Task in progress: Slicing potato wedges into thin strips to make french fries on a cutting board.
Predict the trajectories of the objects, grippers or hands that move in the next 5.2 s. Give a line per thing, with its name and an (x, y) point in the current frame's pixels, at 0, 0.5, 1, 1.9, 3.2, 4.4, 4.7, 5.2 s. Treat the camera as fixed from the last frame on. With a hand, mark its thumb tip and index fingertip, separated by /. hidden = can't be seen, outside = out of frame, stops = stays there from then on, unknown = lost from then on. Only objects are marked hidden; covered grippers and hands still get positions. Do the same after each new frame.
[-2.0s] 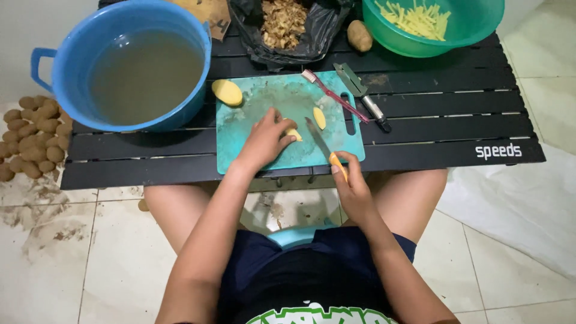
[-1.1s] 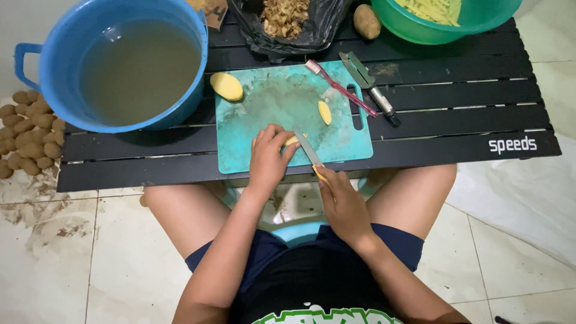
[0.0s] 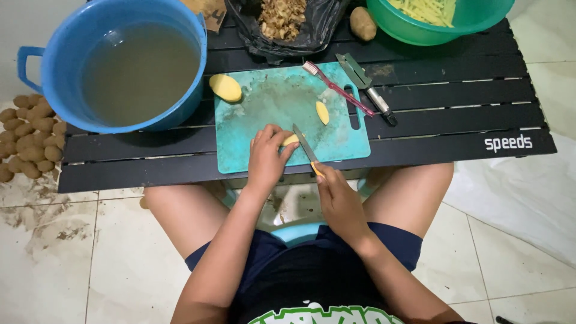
orange-handled knife: (311, 155) (321, 149) (332, 137) (295, 62) (316, 149) (301, 143) (302, 140) (300, 139)
left hand: (298, 146)/(291, 137) (298, 145)/(290, 138) (291, 144)/(283, 131) (290, 148)/(286, 138) (279, 139)/(280, 132) (288, 140)/(286, 132) stops
right hand: (319, 175)/(313, 163) (325, 170)/(322, 157) (335, 163)/(334, 145) (311, 81)/(308, 67) (326, 166)/(322, 155) (315, 161)/(309, 150) (311, 162)/(309, 147) (310, 157)/(311, 130)

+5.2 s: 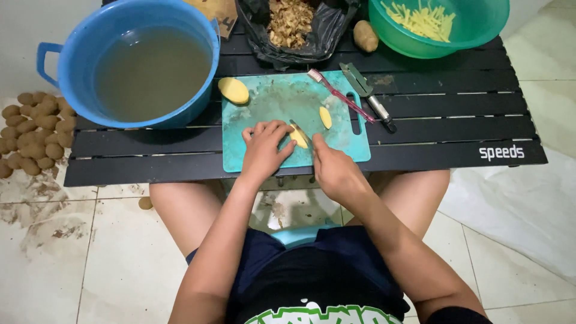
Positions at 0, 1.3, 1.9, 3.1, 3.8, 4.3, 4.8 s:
orange-handled knife: (306, 139) (316, 145) (313, 155) (312, 152) (307, 145) stops
right hand: (314, 156)/(316, 131) (328, 164)/(327, 154) (323, 172)/(320, 162) (322, 171)/(319, 162) (316, 163)/(312, 153) stops

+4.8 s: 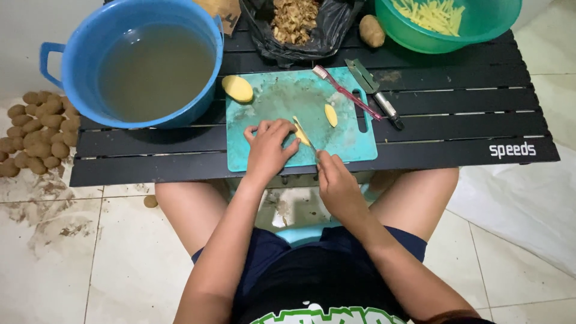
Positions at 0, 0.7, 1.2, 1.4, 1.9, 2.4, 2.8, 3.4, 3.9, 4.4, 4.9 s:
orange-handled knife: (312, 146) (317, 150) (326, 161) (321, 157) (327, 154) (335, 164) (317, 151) (308, 142) (321, 159) (325, 156) (318, 154)
right hand: (320, 165)/(316, 155) (342, 172)/(326, 159) (337, 187)/(339, 170) (329, 179)/(329, 165) (336, 170)/(336, 161) (347, 172)/(345, 163) (324, 166)/(320, 153) (319, 166)/(313, 149) (334, 188)/(331, 168) (335, 168)/(334, 157) (326, 169)/(322, 158)

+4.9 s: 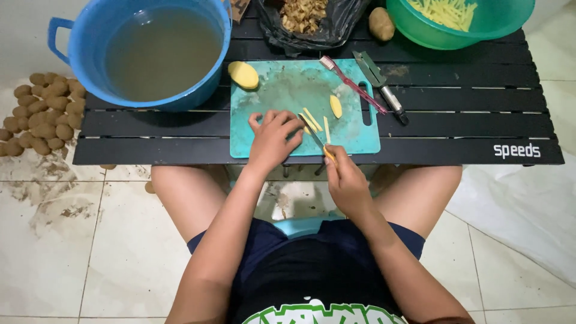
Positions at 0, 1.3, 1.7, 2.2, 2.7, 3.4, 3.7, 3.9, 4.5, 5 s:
orange-handled knife: (320, 144) (351, 162) (328, 151) (322, 151) (362, 153) (339, 134) (338, 135) (337, 135) (331, 132) (355, 111)
peeled potato wedge / strips: (311, 123) (312, 123) (312, 123) (312, 123) (312, 123) (302, 115) (305, 117) (305, 115) (302, 110) (329, 83)
right hand: (327, 160)/(325, 149) (360, 180)/(358, 170) (329, 163)/(331, 149) (323, 170)/(321, 155) (377, 164)/(373, 152) (352, 138)/(346, 131) (353, 137)/(346, 131) (349, 138)/(343, 132) (343, 136)/(339, 129) (370, 118)/(367, 110)

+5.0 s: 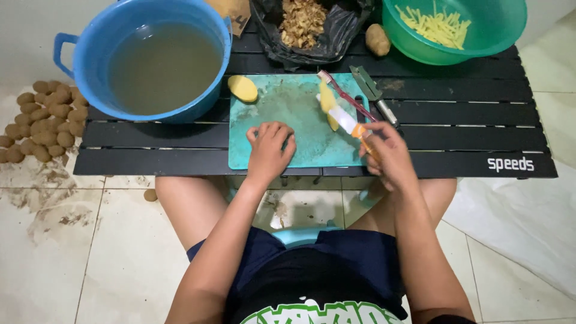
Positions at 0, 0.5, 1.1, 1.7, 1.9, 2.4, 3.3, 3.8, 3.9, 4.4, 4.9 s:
orange-handled knife: (352, 126) (454, 31) (367, 123) (337, 150) (347, 145) (331, 149) (328, 159) (322, 165) stops
peeled potato wedge / strips: (327, 98) (450, 7) hidden hidden hidden hidden hidden hidden hidden hidden hidden
small oval potato slice: (333, 121) (333, 121) (333, 121) (314, 123) (316, 122) (303, 129) (305, 134) stops
left hand: (291, 136)/(291, 137) (290, 137)/(291, 141) (290, 136)/(290, 138) (289, 136)/(290, 138) (289, 135)/(290, 137) (291, 134)/(291, 129) (301, 142)/(300, 141) (302, 141)/(303, 135) stops
right hand: (366, 133)/(364, 124) (450, 39)/(460, 24) (380, 137)/(378, 119) (347, 164)/(350, 151) (355, 161)/(357, 147) (340, 165)/(340, 152) (335, 178)/(335, 162) (325, 187)/(325, 171) (324, 189)/(325, 172) (324, 188)/(325, 177) (321, 185)/(322, 175)

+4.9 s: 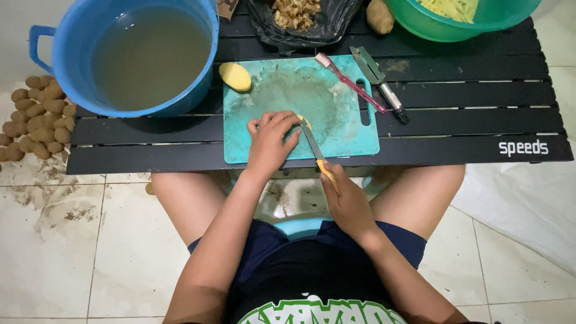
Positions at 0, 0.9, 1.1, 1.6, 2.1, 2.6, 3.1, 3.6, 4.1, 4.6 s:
orange-handled knife: (319, 157) (324, 158) (324, 160) (319, 159) (327, 156) (326, 158) (325, 154) (326, 155) (334, 155) (337, 155)
right hand: (320, 178)/(321, 166) (331, 176)/(327, 165) (329, 179)/(326, 169) (323, 178)/(321, 168) (335, 174)/(331, 167) (333, 178)/(331, 169) (333, 171)/(329, 168) (329, 176)/(331, 167) (342, 172)/(339, 161) (353, 169)/(344, 159)

